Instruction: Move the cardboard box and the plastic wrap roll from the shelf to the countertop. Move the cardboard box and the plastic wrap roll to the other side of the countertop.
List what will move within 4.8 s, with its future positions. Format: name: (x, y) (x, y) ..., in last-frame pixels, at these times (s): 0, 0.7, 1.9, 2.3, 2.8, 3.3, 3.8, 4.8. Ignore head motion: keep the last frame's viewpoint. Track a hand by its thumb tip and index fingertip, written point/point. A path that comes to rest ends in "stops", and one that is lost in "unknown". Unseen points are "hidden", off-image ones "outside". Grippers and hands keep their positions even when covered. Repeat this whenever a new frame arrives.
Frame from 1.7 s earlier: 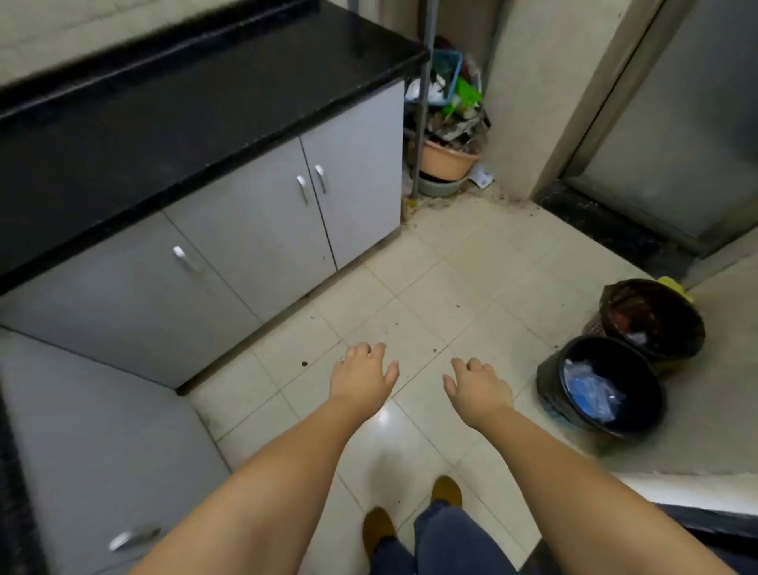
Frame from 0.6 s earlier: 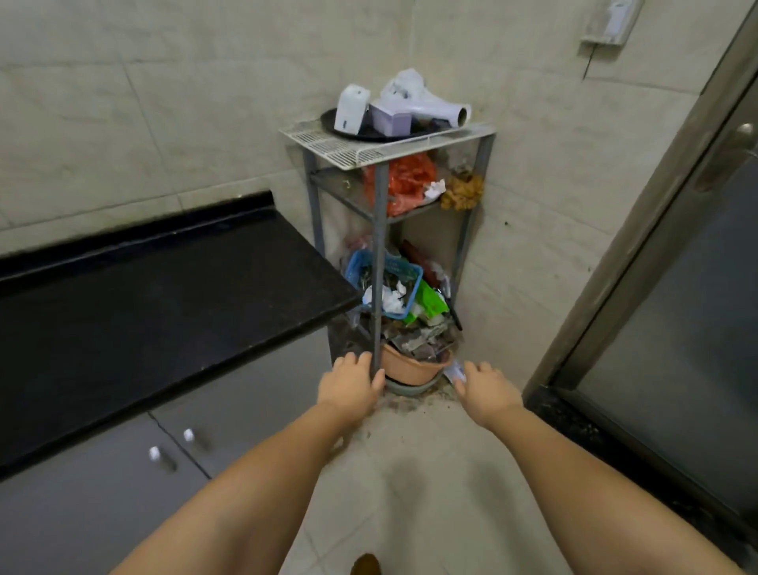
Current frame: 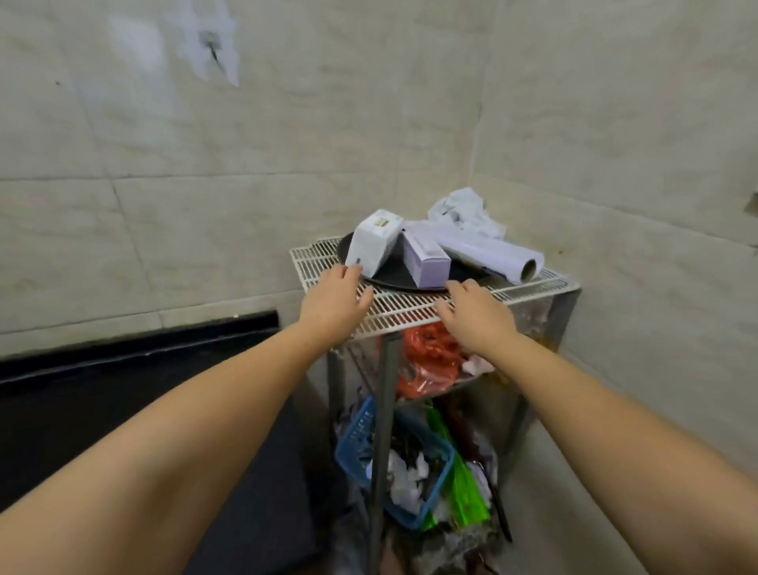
purple and white cardboard box: (425, 257) (405, 229) (171, 445) (194, 431) (194, 431) (194, 431) (194, 431) outside
thick plastic wrap roll: (480, 250) (480, 250) (480, 250) (480, 250) (471, 252) (468, 233) (228, 218) (68, 414)
printed paper wrapper: (480, 250) (480, 250) (480, 250) (480, 250) (471, 252) (468, 233) (228, 217) (68, 413)
full white tissue pack: (374, 242) (359, 218) (64, 481) (40, 487) stops
left hand: (369, 286)/(357, 265) (359, 230)/(335, 205) (67, 470)/(18, 457) (293, 268)/(284, 248) (434, 276)/(421, 269) (424, 270)/(416, 265) (181, 324)/(176, 319) outside
right hand: (436, 297)/(446, 285) (402, 234)/(412, 215) (178, 423)/(185, 389) (345, 238)/(344, 235) (456, 267)/(458, 228) (446, 236)/(461, 224) (199, 225)/(221, 221) (34, 438)/(71, 408)

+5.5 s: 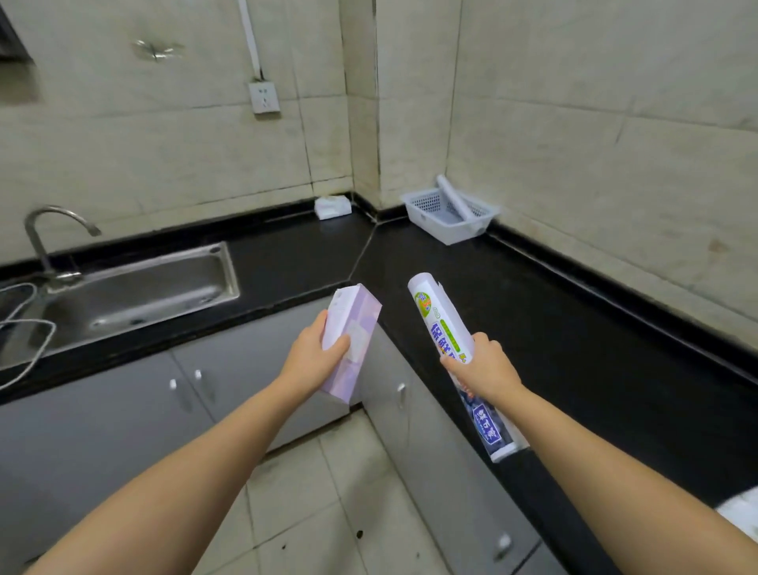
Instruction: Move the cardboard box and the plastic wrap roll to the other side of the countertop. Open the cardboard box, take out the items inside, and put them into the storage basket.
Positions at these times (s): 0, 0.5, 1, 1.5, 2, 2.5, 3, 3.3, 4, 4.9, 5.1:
purple and white cardboard box: (349, 343) (387, 269) (422, 250) (423, 253) (429, 215) (439, 208) (436, 198) (432, 189) (428, 196) (401, 250) (401, 250)
thick plastic wrap roll: (465, 365) (475, 301) (479, 317) (480, 331) (478, 340) stops
printed paper wrapper: (465, 365) (475, 301) (479, 318) (481, 332) (479, 345) stops
blue-striped zip bag bundle: hidden hidden hidden hidden hidden hidden (449, 211) (443, 201) (452, 212) (458, 227) (444, 221)
left hand: (345, 333)/(345, 317) (387, 264)/(382, 249) (424, 254)/(434, 239) (426, 262)/(439, 246) (436, 227)/(451, 214) (444, 219)/(457, 203) (438, 215)/(450, 192) (435, 211)/(442, 179) (441, 209)/(453, 193) (435, 210)/(443, 216) (434, 204)/(438, 204)
right hand: (441, 356)/(468, 349) (452, 276)/(474, 280) (457, 274)/(479, 280) (453, 276)/(478, 282) (449, 218)/(454, 219) (470, 222)/(494, 207) (467, 199)/(473, 196) (443, 195)/(440, 200) (441, 204)/(453, 202) (466, 224)/(461, 224) (448, 220)/(448, 220)

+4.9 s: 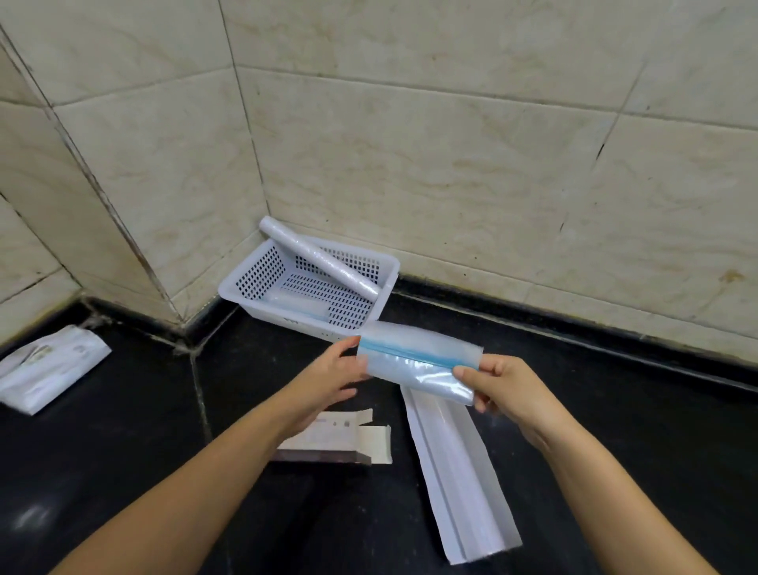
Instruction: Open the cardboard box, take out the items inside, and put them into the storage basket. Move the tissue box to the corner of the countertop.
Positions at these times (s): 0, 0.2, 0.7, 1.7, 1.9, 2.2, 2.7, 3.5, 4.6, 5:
thick plastic wrap roll: (456, 462) (456, 462) (456, 462) (461, 466) (450, 458) (483, 431) (406, 272) (320, 276) hidden hidden
printed paper wrapper: (461, 466) (461, 466) (461, 466) (468, 467) (451, 472) (442, 464) (424, 443) stops
blue-striped zip bag bundle: (419, 362) (381, 355) (311, 274) (300, 302) stops
left hand: (376, 362)/(366, 339) (350, 334)/(354, 328) (280, 294)/(281, 288) (408, 415)/(425, 403) (409, 434)/(416, 433) (402, 445)/(399, 449) (307, 312)/(302, 318) (309, 312)/(301, 320) outside outside
right hand: (452, 369)/(445, 373) (409, 370)/(407, 367) (326, 271)/(324, 271) (437, 386)/(441, 374) (430, 439)/(452, 407) (474, 423)/(489, 397) (382, 271)/(387, 244) (311, 281)/(318, 252) outside outside

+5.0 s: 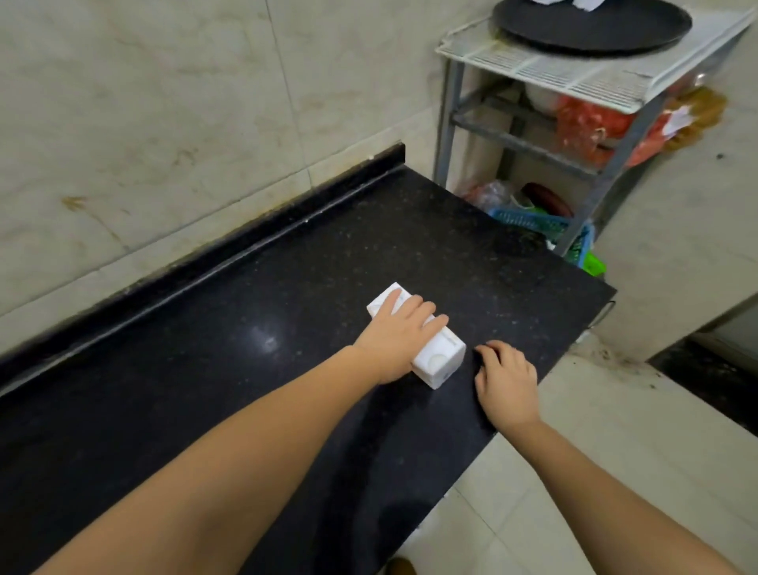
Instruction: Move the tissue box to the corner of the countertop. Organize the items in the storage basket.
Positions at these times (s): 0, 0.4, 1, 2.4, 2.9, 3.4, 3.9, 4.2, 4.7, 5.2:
full white tissue pack: (416, 336) (287, 380) hidden hidden hidden outside hidden hidden hidden hidden
left hand: (412, 352)/(440, 313) (301, 384)/(277, 352) unknown
right hand: (482, 370)/(479, 349) (425, 341)/(424, 320) outside unknown

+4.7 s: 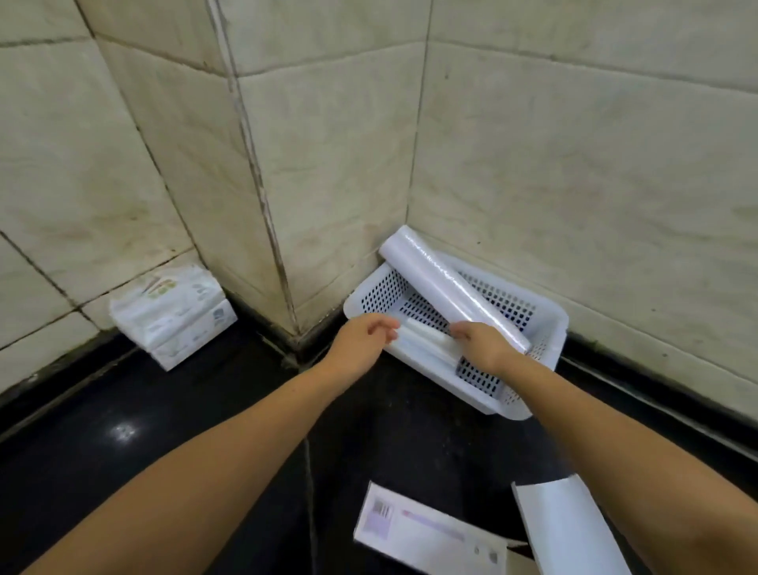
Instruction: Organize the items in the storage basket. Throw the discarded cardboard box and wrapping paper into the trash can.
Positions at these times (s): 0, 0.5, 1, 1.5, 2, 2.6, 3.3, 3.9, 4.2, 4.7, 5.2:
purple and white cardboard box: (432, 536) (432, 536) (432, 536) (432, 536) (432, 536) (432, 536) (432, 536) (432, 536) (432, 536) (438, 558) outside
thick plastic wrap roll: (450, 296) (450, 296) (450, 296) (450, 296) (450, 296) (448, 291) (490, 235) (454, 279) (461, 284) stops
printed paper wrapper: (568, 530) (568, 530) (568, 530) (568, 530) (568, 530) (568, 530) (568, 530) (568, 530) (568, 530) outside outside
blue-striped zip bag bundle: (426, 340) (414, 339) (481, 330) (426, 311) (429, 336) (438, 350) (442, 351) (442, 351) (442, 351) (442, 351) hidden
thin shiny plastic wrap roll: (464, 288) (464, 288) (464, 288) (464, 288) (464, 288) (464, 288) (461, 283) (445, 302) (448, 301) (449, 307) (449, 307)
left hand: (378, 332)/(398, 329) (405, 298)/(420, 301) (418, 334)/(423, 336) (415, 348)/(412, 355) (399, 331)/(396, 325) (407, 345)/(432, 320) (449, 292)/(476, 270) (425, 311)/(453, 290) (450, 322)/(477, 292) outside/(456, 526) outside
right hand: (466, 337)/(450, 326) (427, 352)/(433, 339) (506, 332)/(502, 331) (458, 339)/(437, 304) (446, 343)/(434, 330) (473, 305)/(474, 295) (494, 267)/(511, 241) (470, 297)/(480, 278) (541, 315)/(539, 295) outside outside

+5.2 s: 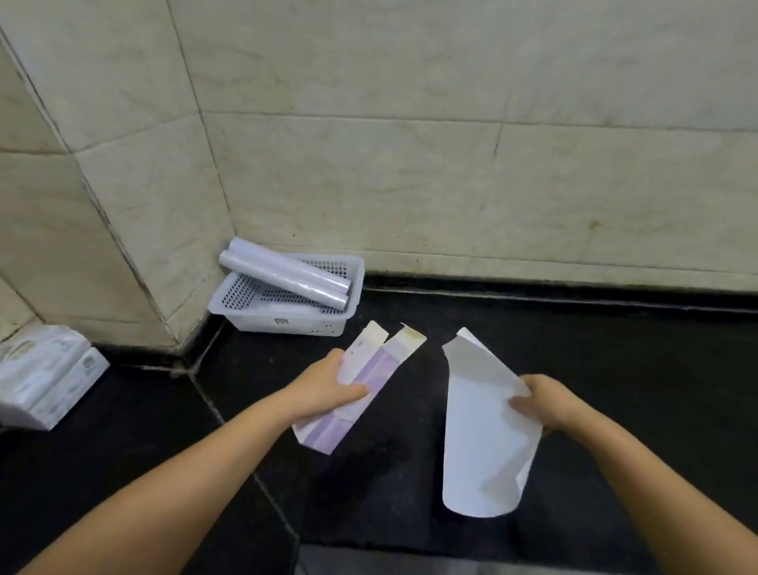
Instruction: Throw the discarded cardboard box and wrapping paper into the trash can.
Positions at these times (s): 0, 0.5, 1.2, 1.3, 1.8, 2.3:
purple and white cardboard box: (353, 389) outside hidden hidden hidden hidden
printed paper wrapper: (488, 427) outside hidden hidden hidden hidden
left hand: (369, 388)/(354, 365) outside unknown
right hand: (517, 400)/(505, 400) outside unknown

